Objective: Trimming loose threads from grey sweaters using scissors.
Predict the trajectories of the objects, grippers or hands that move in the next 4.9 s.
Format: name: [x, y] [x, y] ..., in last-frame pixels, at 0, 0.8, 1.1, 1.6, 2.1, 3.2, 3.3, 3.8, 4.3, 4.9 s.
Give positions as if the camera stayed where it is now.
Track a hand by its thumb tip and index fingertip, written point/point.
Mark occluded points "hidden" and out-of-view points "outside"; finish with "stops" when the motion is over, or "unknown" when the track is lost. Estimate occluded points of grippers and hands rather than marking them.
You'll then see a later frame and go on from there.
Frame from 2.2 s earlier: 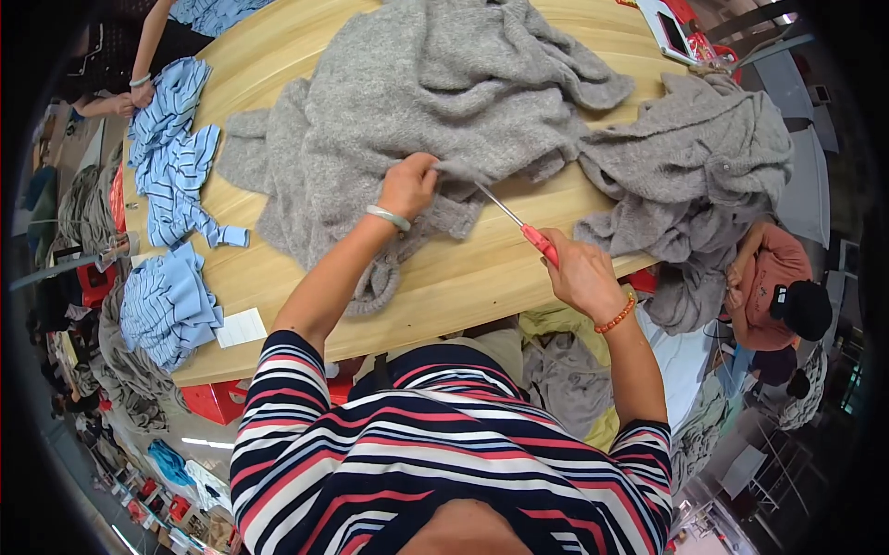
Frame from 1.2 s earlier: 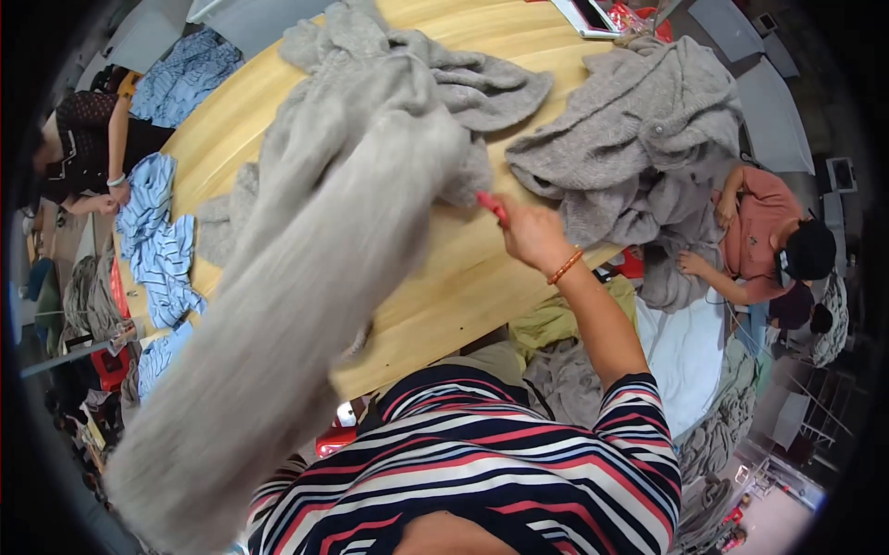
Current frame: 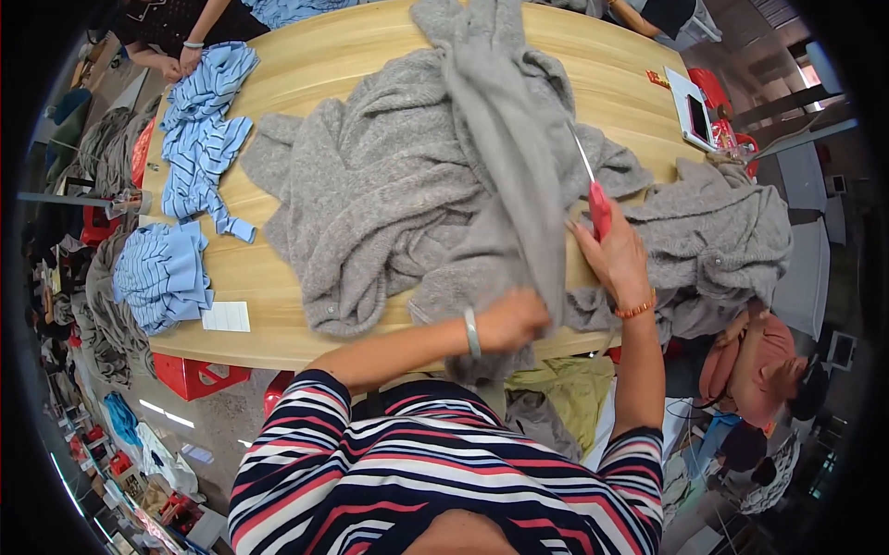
red-handled thread trimming scissors: [596, 194] [693, 140] [718, 207] [567, 272] [508, 299] [467, 359] [464, 366] [466, 356] [506, 323] [484, 382]
grey knit sweater: [507, 208] [435, 188] [431, 215] [433, 250] [435, 252] [436, 258] [436, 258] [437, 249] [458, 256] [432, 272]
left hand: [530, 330]/[541, 326] [292, 173]/[295, 142] [294, 288]/[306, 266] [408, 300]/[396, 265] [447, 263]/[451, 233] [401, 322]/[398, 311] [401, 319]/[398, 312] [426, 297]/[419, 274] [440, 273]/[443, 271] [385, 344]/[375, 325]
right hand: [573, 225]/[599, 197] [645, 162]/[662, 137] [694, 231]/[705, 214] [564, 299]/[570, 276] [518, 324]/[521, 304] [485, 378]/[488, 365] [481, 383]/[485, 370] [485, 375]/[484, 357] [513, 355]/[518, 334] [501, 397]/[503, 380]

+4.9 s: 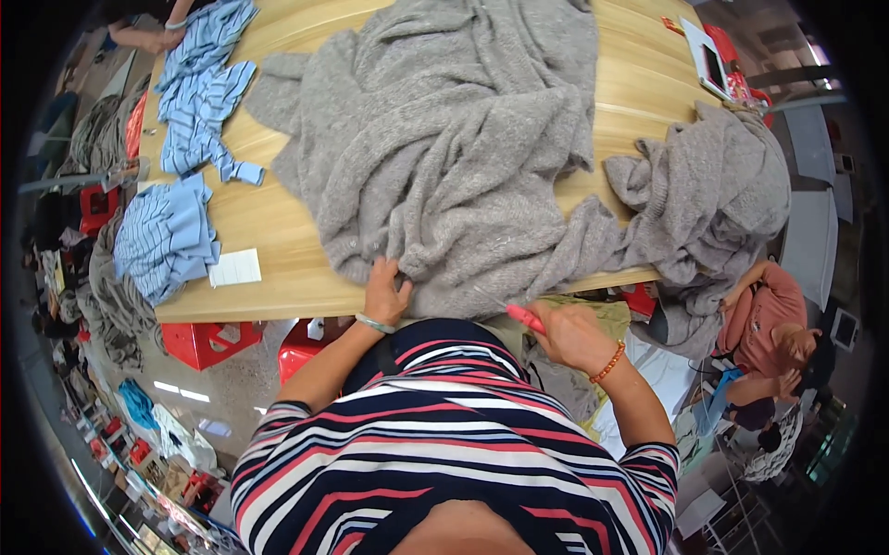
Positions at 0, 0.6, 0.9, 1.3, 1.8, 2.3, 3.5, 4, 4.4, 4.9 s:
red-handled thread trimming scissors: [520, 314] [683, 260] [731, 241] [764, 226] [709, 226] [665, 193] [574, 203] [551, 218] [524, 192] [523, 210]
grey knit sweater: [458, 201] [620, 224] [766, 184] [719, 181] stops
grey knit sweater: [535, 42] [535, 42] [535, 42] [535, 42] [535, 42] [463, 40] [442, 98] [426, 81] [423, 81] [417, 90]
left hand: [409, 280]/[398, 260] [586, 343]/[617, 343] [756, 269]/[784, 268] [579, 216]/[595, 186] [527, 169]/[558, 135] [334, 112]/[332, 84] [358, 83]/[351, 68] [450, 181]/[464, 149] [450, 188]/[458, 155] [445, 184]/[458, 158]
right hand: [538, 329]/[539, 311] [646, 291]/[661, 271] [776, 251]/[788, 245] [756, 227]/[757, 232] [699, 232]/[715, 209] [658, 216]/[673, 185] [581, 226]/[583, 191] [563, 241]/[562, 203] [538, 222]/[533, 186] [536, 239]/[533, 202]

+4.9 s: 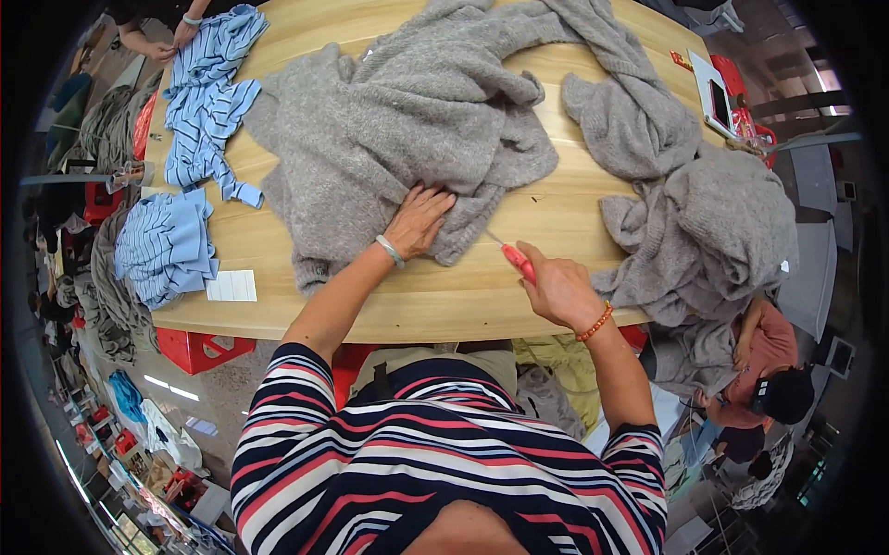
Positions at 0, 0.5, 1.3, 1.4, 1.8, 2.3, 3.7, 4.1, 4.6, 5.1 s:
red-handled thread trimming scissors: [513, 255] [514, 265] [482, 303] [468, 304] [518, 271] [531, 246] [528, 248] [548, 248] [572, 273] [559, 245]
grey knit sweater: [417, 122] [410, 121] [401, 133] [395, 133] [383, 104] [367, 102] [356, 70] [375, 113] [391, 100] [351, 82]
left hand: [439, 221]/[453, 196] [447, 191]/[441, 176] [387, 243]/[396, 224] [391, 235]/[393, 224] [220, 100]/[259, 52] [166, 202]/[149, 213] [320, 130]/[329, 109] [351, 269]/[345, 241] [421, 193]/[427, 165] [248, 64]/[267, 56]
right hand: [524, 285]/[524, 248] [527, 290]/[527, 257] [502, 323]/[497, 293] [488, 326]/[480, 297] [529, 292]/[528, 271] [539, 269]/[541, 245] [536, 272]/[538, 246] [555, 273]/[555, 247] [573, 296]/[574, 271] [560, 272]/[563, 243]

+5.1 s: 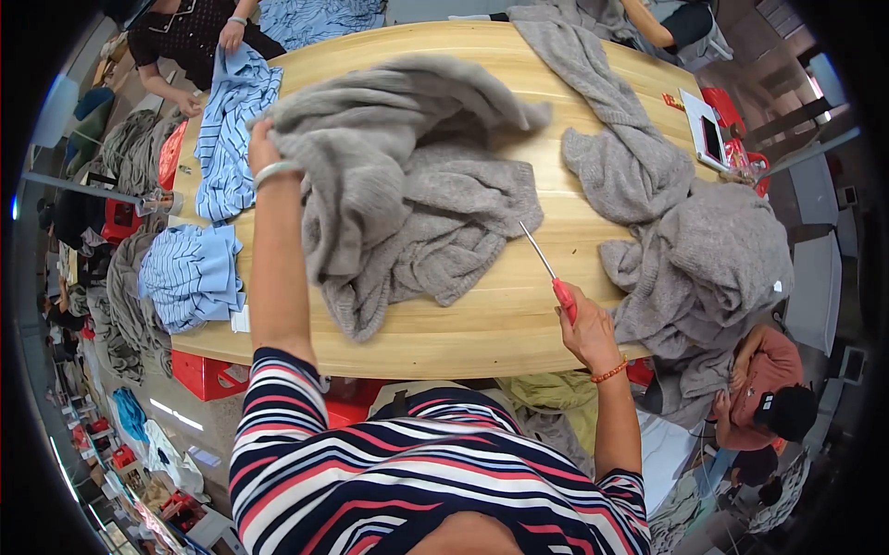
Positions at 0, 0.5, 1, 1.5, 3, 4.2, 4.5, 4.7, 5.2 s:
red-handled thread trimming scissors: [560, 287] [467, 299] [519, 293] [502, 312] [510, 268] [480, 298] [462, 295] [454, 288] hidden
grey knit sweater: [375, 139] [387, 170] [400, 178] [404, 172] [403, 168] [385, 187] [388, 180] [372, 180] [549, 268]
left hand: [285, 117]/[302, 110] [408, 226]/[422, 212] [471, 265]/[474, 224] [445, 223]/[451, 217] [443, 249]/[452, 240] [304, 255]/[305, 255] [323, 238]/[319, 238] [334, 225]/[318, 214] [578, 453]/[613, 449]
right hand: [562, 311]/[564, 285] [485, 322]/[478, 291] [523, 315]/[521, 289] [518, 333]/[515, 310] [528, 289]/[525, 268] [494, 320]/[489, 294] [478, 314]/[469, 290] [477, 305]/[467, 283] [550, 306]/[541, 270]

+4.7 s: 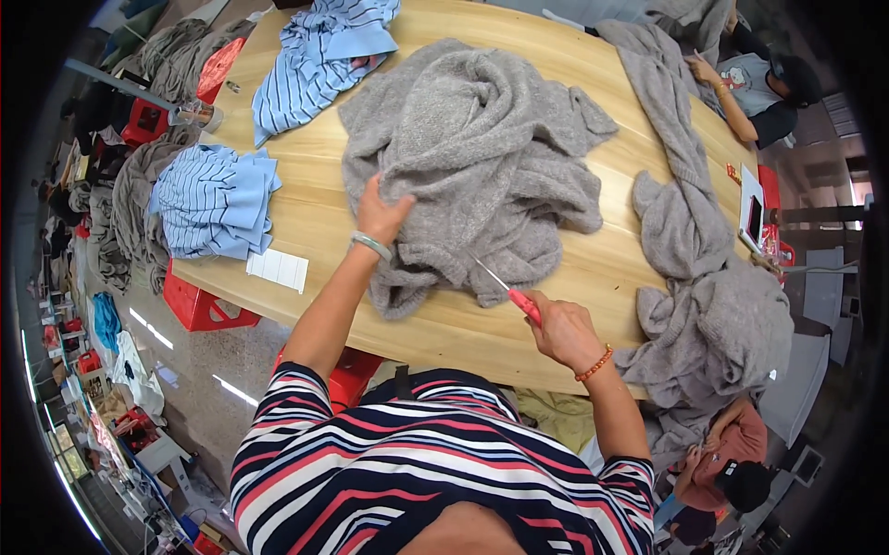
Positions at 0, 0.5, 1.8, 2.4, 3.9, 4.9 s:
red-handled thread trimming scissors: [518, 297] hidden [746, 414] [666, 323] [592, 274] [553, 325]
grey knit sweater: [458, 160] [640, 321] [740, 327] stops
grey knit sweater: [681, 211] [681, 211] [696, 215] [544, 197] [567, 190] [555, 204]
left hand: [409, 193]/[392, 175] [626, 483]/[652, 484] [648, 232]/[658, 221] [331, 278]/[340, 264] [545, 196]/[551, 196] [514, 240]/[520, 227]
right hand: [535, 320]/[531, 296] [613, 346]/[620, 314] [739, 405]/[751, 397] [659, 341]/[674, 315] [593, 302]/[601, 274] [559, 350]/[563, 324]

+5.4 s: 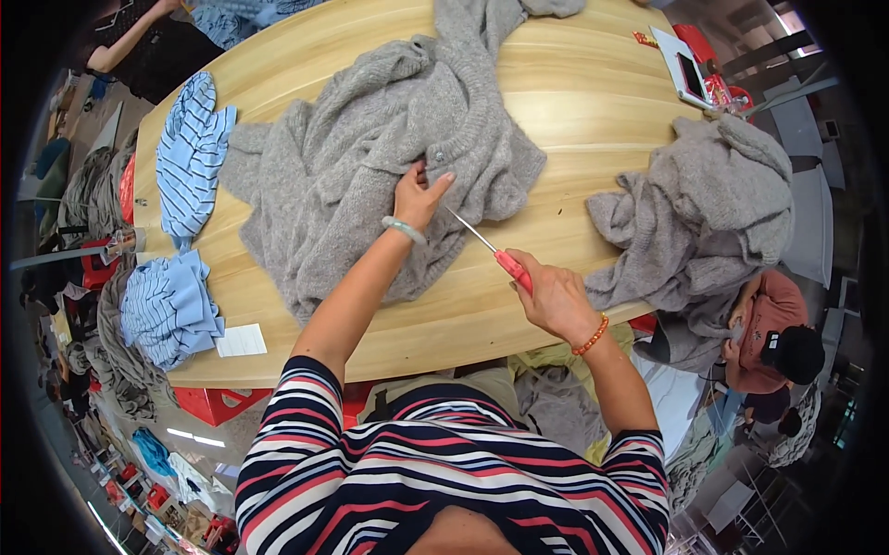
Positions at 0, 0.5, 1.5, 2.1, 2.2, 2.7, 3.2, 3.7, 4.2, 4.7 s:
red-handled thread trimming scissors: [506, 261] [552, 236] [655, 261] [642, 253] [641, 241] [550, 217] [631, 278] [610, 285] [609, 316] [613, 284]
grey knit sweater: [444, 139] [464, 143] [546, 217] [534, 204] [544, 208] [521, 225] [532, 233] [529, 228] [543, 218] [546, 212]
left hand: [447, 181]/[434, 164] [494, 261]/[499, 260] [636, 181]/[644, 181] [569, 143]/[561, 143] [574, 147]/[567, 147] [510, 312]/[510, 298] [554, 261]/[547, 243] [546, 224]/[545, 226] [518, 183]/[532, 179] [528, 173]/[499, 147]
right hand: [519, 284]/[515, 253] [553, 264]/[559, 242] [645, 280]/[651, 261] [638, 269]/[642, 246] [640, 261]/[642, 236] [561, 232]/[561, 221] [624, 298]/[634, 272] [608, 309]/[615, 290] [610, 340]/[615, 313] [616, 308]/[622, 279]

